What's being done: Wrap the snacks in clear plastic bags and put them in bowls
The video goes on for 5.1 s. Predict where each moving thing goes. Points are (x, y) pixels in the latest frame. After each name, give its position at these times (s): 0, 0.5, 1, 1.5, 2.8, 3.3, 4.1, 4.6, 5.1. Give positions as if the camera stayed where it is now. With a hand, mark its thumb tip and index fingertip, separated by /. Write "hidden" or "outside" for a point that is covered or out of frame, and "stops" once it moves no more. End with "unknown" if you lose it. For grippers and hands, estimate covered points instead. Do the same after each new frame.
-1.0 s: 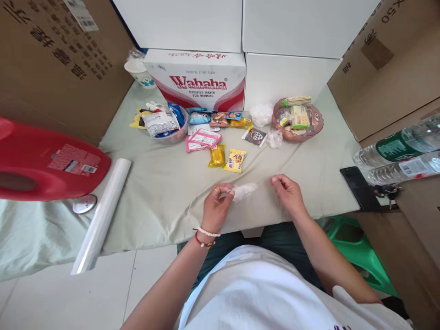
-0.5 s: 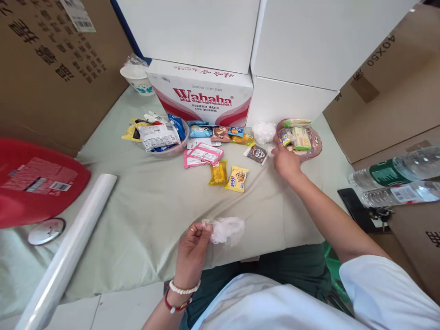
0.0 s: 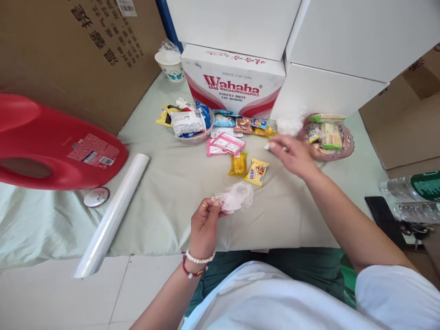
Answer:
clear plastic wrap sheet: (236, 196) (262, 199) (278, 209) (276, 216) (270, 224) (274, 213) (264, 205) (254, 201) (249, 207)
left hand: (220, 201)/(220, 206) (240, 206)/(234, 209) (267, 207)/(255, 207) (262, 211)/(248, 211) (279, 223)/(271, 215) (244, 202)/(245, 203) (248, 212)/(232, 191) (228, 198)/(232, 194) (227, 207)/(232, 192)
right hand: (271, 145)/(269, 138) (275, 197)/(269, 199) (288, 211)/(284, 208) (293, 215)/(290, 209) (278, 210)/(273, 211) (305, 197)/(301, 200) (291, 194)/(292, 186) (284, 197)/(283, 191) (273, 219)/(263, 219)

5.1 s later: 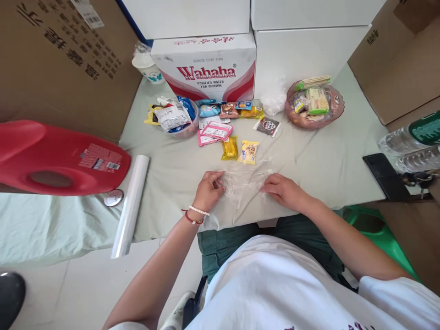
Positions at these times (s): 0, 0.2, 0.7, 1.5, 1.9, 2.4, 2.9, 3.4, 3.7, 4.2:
clear plastic wrap sheet: (244, 185) (250, 184) (255, 186) (262, 183) (260, 182) (263, 183) (248, 187) (254, 193) (261, 197) (258, 198)
brown snack packet: (229, 111) (229, 111) (229, 111) (229, 111) (229, 111) (229, 111) (222, 111) (248, 160) (274, 178) (254, 183)
left hand: (225, 189)/(227, 175) (224, 188)/(225, 175) (228, 179)/(229, 177) (237, 192)/(222, 180) (212, 195)/(209, 192) (239, 193)/(236, 174) (245, 205)/(231, 174) (245, 205)/(233, 176) (244, 215)/(232, 182) (219, 214)/(229, 195)
right hand: (267, 192)/(259, 194) (284, 196)/(276, 200) (274, 187)/(262, 190) (255, 208)/(239, 208) (254, 208)/(237, 202) (258, 217)/(243, 210) (228, 114)/(225, 109) (253, 155)/(260, 155) (279, 174)/(277, 168) (274, 187)/(267, 177)

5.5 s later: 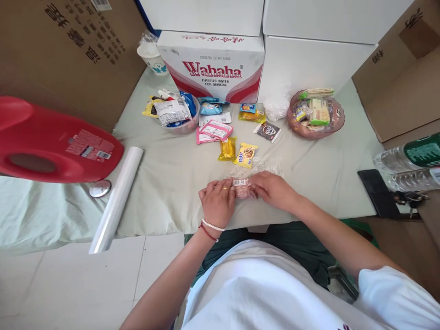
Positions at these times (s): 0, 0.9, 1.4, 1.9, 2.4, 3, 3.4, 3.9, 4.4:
clear plastic wrap sheet: (246, 183) (244, 186) (242, 185) (235, 191) (248, 193) (253, 193) (256, 196) (243, 191) (235, 187)
brown snack packet: (241, 187) (243, 187) (242, 187) (238, 193) (247, 193) (248, 191) (248, 191) (242, 190) (235, 187)
left hand: (233, 188)/(234, 180) (231, 182)/(213, 165) (230, 179)/(225, 179) (224, 186)/(228, 180) (242, 196)/(250, 187) (246, 204)/(250, 189) (247, 210)/(257, 194) (246, 210)/(254, 199) (222, 223)/(230, 217)
right hand: (254, 185)/(244, 184) (243, 170)/(241, 171) (241, 174)/(236, 176) (244, 196)/(233, 190) (260, 197)/(244, 191) (265, 208)/(257, 207) (283, 194)/(283, 184) (248, 188)/(248, 189) (227, 198)/(236, 186)

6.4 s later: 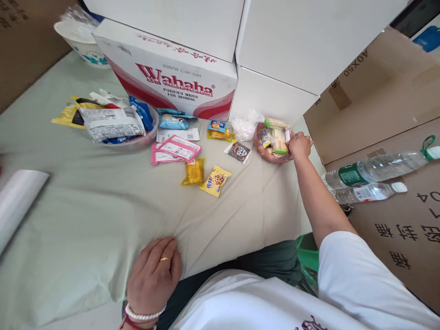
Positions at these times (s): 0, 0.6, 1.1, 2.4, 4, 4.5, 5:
clear plastic wrap sheet: (254, 117) (251, 118) (246, 191) (250, 222) (257, 207) (263, 210) (227, 222)
clear plastic bowl: (127, 131) (127, 131) (127, 131) (127, 131) (146, 107) (82, 200) (82, 200)
left hand: (174, 249)/(180, 243) (175, 251)/(182, 242) (196, 231)/(197, 221) (218, 220)/(209, 214) (124, 131)/(112, 141) (94, 256)/(57, 236) (223, 226)/(217, 222)
right hand: (294, 137)/(293, 138) (245, 109)/(251, 109) (255, 185)/(253, 186) (263, 214)/(259, 213) (269, 219)/(264, 219) (276, 217)/(271, 217) (221, 260)/(208, 248)

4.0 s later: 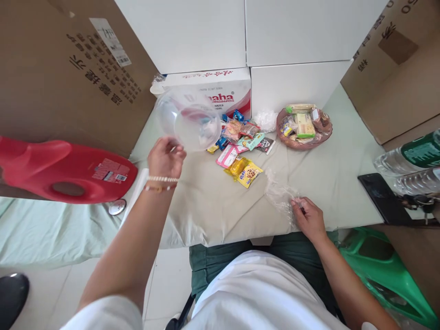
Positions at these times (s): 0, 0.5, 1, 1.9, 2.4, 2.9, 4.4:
clear plastic wrap sheet: (282, 192) (284, 192) (252, 201) (247, 205) (249, 201) (253, 200) (282, 176)
clear plastic bowl: (188, 119) (164, 183) stops
left hand: (176, 136)/(171, 143) (171, 212)/(155, 196) (245, 203)/(243, 201) (234, 201)/(237, 207) (240, 207)/(240, 208) (243, 211)/(242, 212) (280, 192)/(283, 176)
right hand: (293, 202)/(290, 204) (296, 198)/(293, 200) (247, 231)/(237, 221) (255, 216)/(254, 216) (253, 207)/(254, 208) (251, 206)/(254, 206) unknown

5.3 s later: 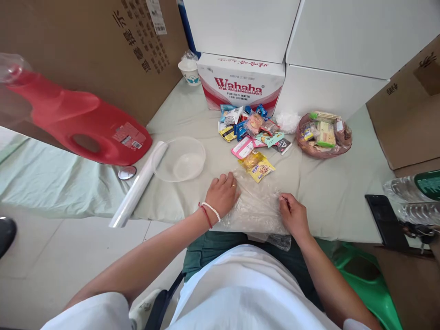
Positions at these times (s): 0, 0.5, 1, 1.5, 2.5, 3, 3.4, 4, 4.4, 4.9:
clear plastic wrap sheet: (256, 207) (259, 202) (258, 199) (255, 201) (252, 207) (257, 195) (259, 196) (259, 193) (244, 192) (250, 197)
white printed snack packet: (232, 115) (232, 115) (231, 104) (286, 178) (252, 199) (252, 199) (255, 199) (255, 199) (250, 195) (245, 197)
left hand: (241, 192)/(241, 181) (236, 199)/(237, 181) (235, 205)/(229, 185) (232, 209)/(225, 190) (219, 218)/(226, 215) (211, 188)/(208, 179) (251, 212)/(263, 202) (253, 203)/(261, 193) (249, 208)/(258, 204) (226, 190)/(219, 186)
right hand: (280, 198)/(277, 198) (257, 128)/(259, 129) (238, 121)/(236, 102) (288, 190)/(291, 175) (284, 230)/(275, 226) (288, 175)/(286, 174) (271, 188)/(266, 177) (266, 173)/(267, 163) (256, 206)/(250, 206) (252, 210)/(249, 212)

